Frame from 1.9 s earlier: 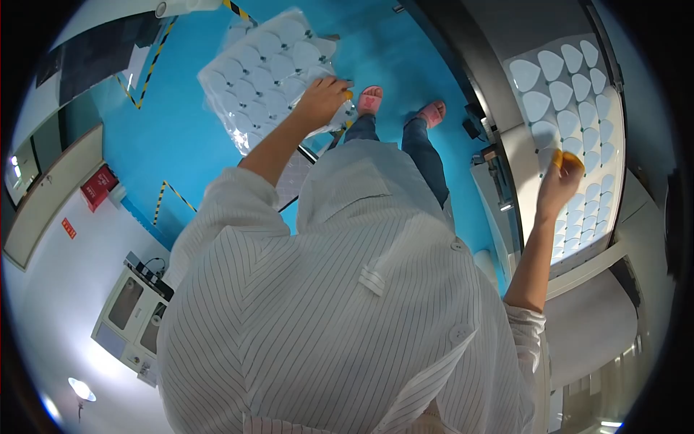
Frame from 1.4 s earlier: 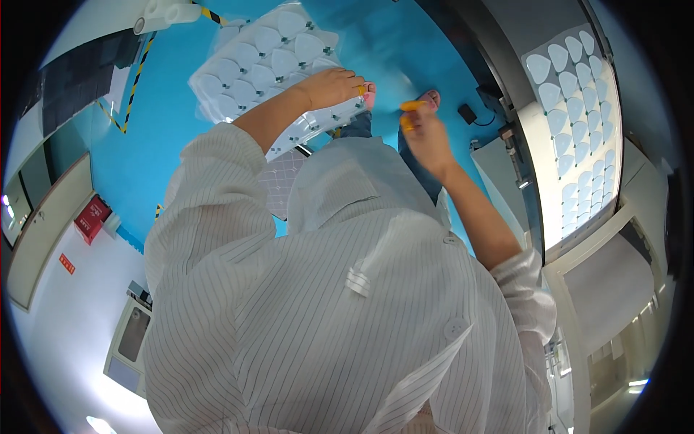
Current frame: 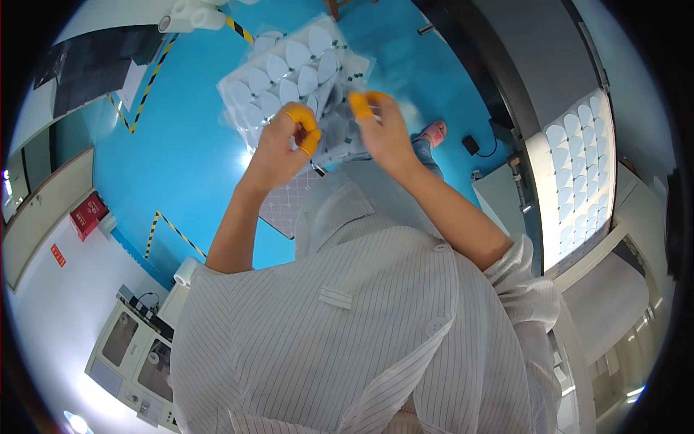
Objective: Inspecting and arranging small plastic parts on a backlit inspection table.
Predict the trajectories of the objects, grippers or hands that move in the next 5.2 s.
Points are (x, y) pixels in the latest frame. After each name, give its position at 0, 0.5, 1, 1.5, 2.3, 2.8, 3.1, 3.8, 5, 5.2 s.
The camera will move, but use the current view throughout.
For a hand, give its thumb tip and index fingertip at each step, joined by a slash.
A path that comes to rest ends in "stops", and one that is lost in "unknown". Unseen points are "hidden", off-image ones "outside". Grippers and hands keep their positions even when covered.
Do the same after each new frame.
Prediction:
clear sheet of pale blue teardrop parts: (298, 98) (216, 76) (215, 126) (131, 164) (562, 88) (549, 55) (570, 62) (549, 70) (527, 76) (532, 76)
left hand: (312, 135)/(308, 127) (181, 128)/(175, 125) (160, 153)/(179, 129) (168, 138)/(189, 120) outside outside outside (531, 4)/outside (521, 17)/(515, 6) (511, 18)/(508, 9)
right hand: (355, 105)/(369, 100) (341, 98)/(364, 70) (208, 139)/(210, 110) (177, 210)/(131, 168) (598, 166)/(608, 147) (568, 121)/(566, 120) (594, 138)/(594, 136) (565, 135)/(566, 132) (556, 135)/(556, 138) (557, 136)/(558, 140)

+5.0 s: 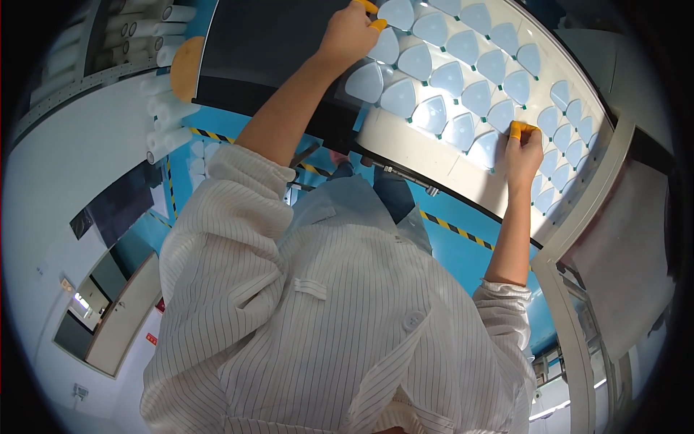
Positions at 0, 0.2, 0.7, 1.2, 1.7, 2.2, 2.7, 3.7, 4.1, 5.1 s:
clear sheet of pale blue teardrop parts: (447, 78) (453, 74) (461, 69) (465, 73) (470, 78) (487, 100) (489, 90) stops
clear sheet of pale blue teardrop parts: hidden hidden hidden hidden hidden (219, 191) (215, 185) (273, 86) (336, 35) (364, 45)
left hand: (384, 22)/(372, 12) (378, 32)/(370, 22) (392, 40)/(381, 30) (393, 36)/(388, 29) (368, 73)/(365, 65) (241, 170)/(230, 167) (239, 187)/(234, 183) (174, 95)/(178, 80) (250, 9)/(250, 0) (273, 3)/outside
right hand: (516, 128)/(519, 129) (516, 129)/(522, 131) (523, 138)/(528, 137) (528, 142)/(528, 140) (530, 141)/(542, 140) (407, 128)/(422, 98) (220, 163)/(236, 144) (330, 142)/(334, 124) (419, 79)/(421, 76) (427, 76)/(429, 73)

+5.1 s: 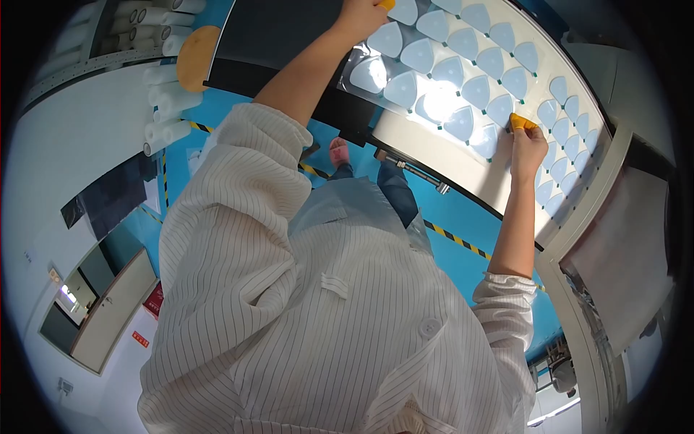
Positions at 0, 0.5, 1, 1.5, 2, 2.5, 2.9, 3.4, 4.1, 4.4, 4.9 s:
clear sheet of pale blue teardrop parts: (447, 71) (465, 62) (481, 58) (511, 93) stops
clear sheet of pale blue teardrop parts: hidden hidden (214, 185) (214, 188) (211, 191) (217, 187) (174, 209) (99, 273) (326, 15) (349, 13) (359, 19)
left hand: (393, 1)/outside (366, 72)/(363, 58) (275, 178)/(262, 166) (271, 191)/(264, 188) (257, 199)/(254, 195) (224, 195)/(228, 191) (197, 242)/(187, 237) (180, 185)/(193, 172) outside outside outside
right hand: (517, 123)/(516, 119) (516, 123)/(526, 130) (460, 120)/(474, 111) (278, 177)/(280, 175) (261, 181)/(260, 182) (272, 180)/(276, 177) (177, 222)/(181, 199) (125, 301)/(111, 282) (418, 110)/(426, 96) (429, 90)/(430, 92) (434, 89)/(435, 89)

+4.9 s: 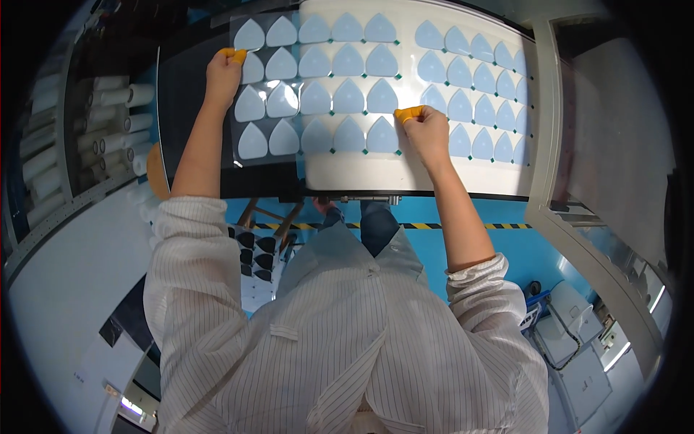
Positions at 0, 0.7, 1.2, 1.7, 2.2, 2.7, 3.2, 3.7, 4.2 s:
clear sheet of pale blue teardrop parts: (316, 85) (332, 82) (345, 77) (331, 79) (338, 78) stops
clear sheet of teardrop parts, some black-faced: (255, 266) (255, 266) (255, 266) (215, 271) (208, 276) (169, 304) (131, 294) (134, 206) (186, 121)
left hand: (236, 57)/(237, 52) (254, 49)/(250, 53) (268, 120)/(259, 105) (251, 254)/(239, 249) (250, 255)/(243, 251) (178, 314)/(176, 305) (111, 330)/(108, 315) (105, 225)/(102, 213) (151, 123)/(152, 118)
right hand: (408, 121)/(408, 119) (415, 116)/(416, 114) (409, 116)/(428, 114) (351, 145)/(358, 138) (240, 238)/(240, 230) (203, 322)/(197, 318) (193, 257)/(196, 259) (202, 189)/(210, 182) (270, 116)/(276, 114)

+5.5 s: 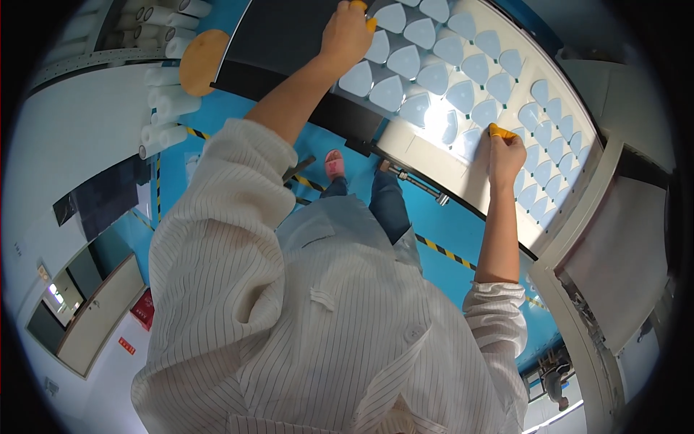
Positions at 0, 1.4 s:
clear sheet of teardrop parts, some black-faced: (432, 65) (350, 91)
left hand: (371, 21)/(363, 14) (247, 192)/(240, 183)
right hand: (495, 131)/(498, 133) (258, 186)/(263, 181)

